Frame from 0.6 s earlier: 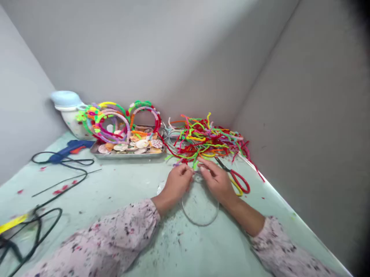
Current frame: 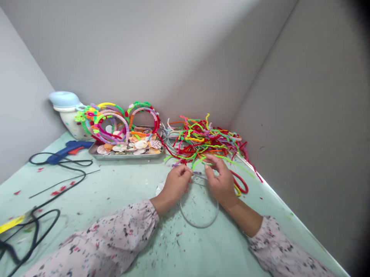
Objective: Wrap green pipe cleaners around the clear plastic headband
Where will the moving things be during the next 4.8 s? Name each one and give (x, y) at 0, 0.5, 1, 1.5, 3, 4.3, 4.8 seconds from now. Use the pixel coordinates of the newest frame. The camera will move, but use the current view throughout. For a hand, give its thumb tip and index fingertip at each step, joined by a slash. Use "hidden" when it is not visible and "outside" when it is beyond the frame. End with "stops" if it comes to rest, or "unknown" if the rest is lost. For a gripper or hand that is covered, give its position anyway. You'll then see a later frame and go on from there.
clear plastic headband: (200, 227) (200, 228) (200, 232) stops
green pipe cleaner: (216, 157) (220, 166) (218, 165) (220, 164) (224, 167) (221, 172) (222, 171)
right hand: (208, 166)/(207, 157) (199, 171)/(195, 172) (198, 170)/(198, 174) (199, 169)/(199, 174) (199, 168)/(199, 175) (196, 174)/(195, 175) (197, 173)/(197, 176)

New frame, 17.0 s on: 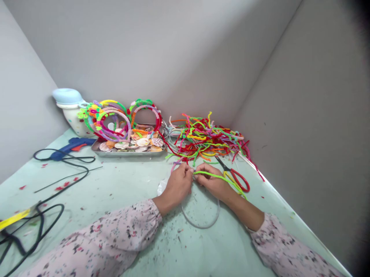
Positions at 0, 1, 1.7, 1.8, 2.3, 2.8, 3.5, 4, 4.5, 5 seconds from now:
green pipe cleaner: (220, 177) (220, 185) (220, 183) stops

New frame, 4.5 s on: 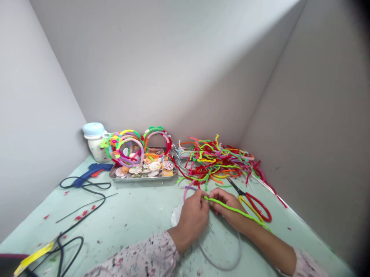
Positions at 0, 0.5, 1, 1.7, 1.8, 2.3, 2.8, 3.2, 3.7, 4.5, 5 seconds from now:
green pipe cleaner: (237, 211) (237, 209) (237, 209) (238, 210) (239, 210) (236, 208) (237, 209) (237, 212) (237, 217) (239, 224) (240, 226)
right hand: (210, 202)/(211, 202) (210, 200)/(211, 201) (210, 200)/(211, 201) (211, 201)/(210, 199) (211, 201)/(210, 198) (213, 194)/(212, 196) (212, 196)/(213, 200) (212, 198)/(213, 200) (211, 199)/(212, 200) stops

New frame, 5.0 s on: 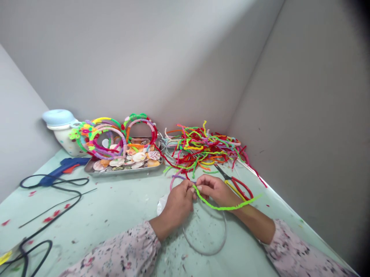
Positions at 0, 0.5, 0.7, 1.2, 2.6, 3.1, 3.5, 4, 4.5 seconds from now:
green pipe cleaner: (224, 209) (228, 222) (229, 224) (232, 226) (230, 228) stops

